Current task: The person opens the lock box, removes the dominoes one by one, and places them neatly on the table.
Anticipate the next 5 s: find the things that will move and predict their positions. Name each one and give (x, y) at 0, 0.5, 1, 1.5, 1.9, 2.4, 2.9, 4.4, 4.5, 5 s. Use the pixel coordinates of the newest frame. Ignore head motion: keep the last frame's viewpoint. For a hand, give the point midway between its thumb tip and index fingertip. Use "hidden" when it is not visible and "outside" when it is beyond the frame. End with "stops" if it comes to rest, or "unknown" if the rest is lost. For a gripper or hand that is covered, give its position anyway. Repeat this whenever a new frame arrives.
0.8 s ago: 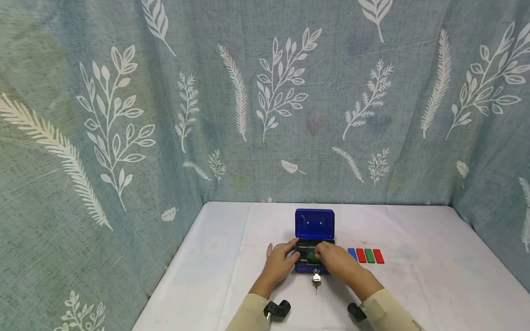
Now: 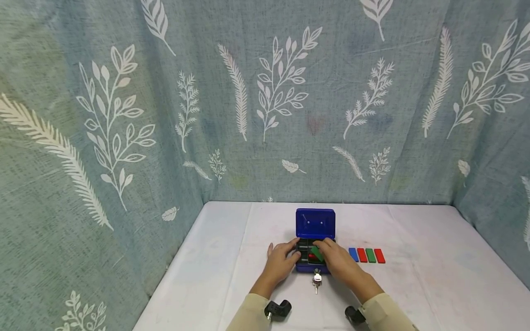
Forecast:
green domino: (316, 253) (321, 249) (326, 247) (329, 246) (334, 248) (341, 251) (353, 251) (382, 253) (383, 253) (387, 255)
right hand: (306, 246) (310, 242) (316, 239) (320, 239) (324, 241) (332, 245) (343, 245) (372, 247) (372, 247) (378, 249)

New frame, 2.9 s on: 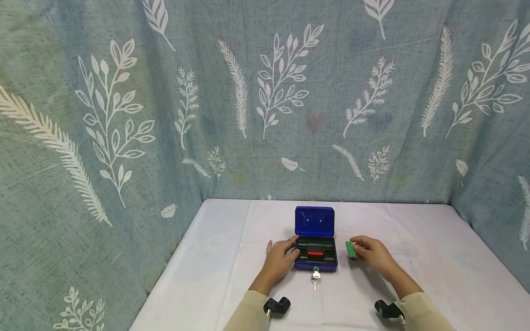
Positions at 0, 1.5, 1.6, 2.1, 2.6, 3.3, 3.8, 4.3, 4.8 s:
green domino: (351, 249) (380, 251) (381, 251) (385, 252) stops
right hand: (341, 242) (370, 245) (371, 245) (376, 246) stops

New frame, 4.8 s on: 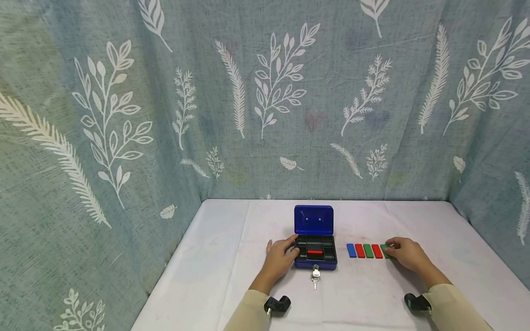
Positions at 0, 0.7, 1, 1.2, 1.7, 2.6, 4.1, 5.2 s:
right hand: (375, 246) (372, 244) (361, 243) (354, 242) (343, 242) (320, 243) (301, 249) (301, 252)

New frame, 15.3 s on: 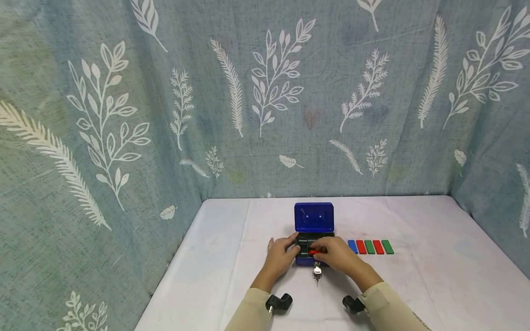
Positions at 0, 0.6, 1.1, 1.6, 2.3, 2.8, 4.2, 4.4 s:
red domino: (315, 252) (316, 248) (321, 245) (327, 246) (340, 245) (352, 244) (381, 245) (385, 246)
right hand: (302, 251) (303, 246) (308, 242) (315, 241) (328, 239) (340, 238) (370, 241) (374, 241)

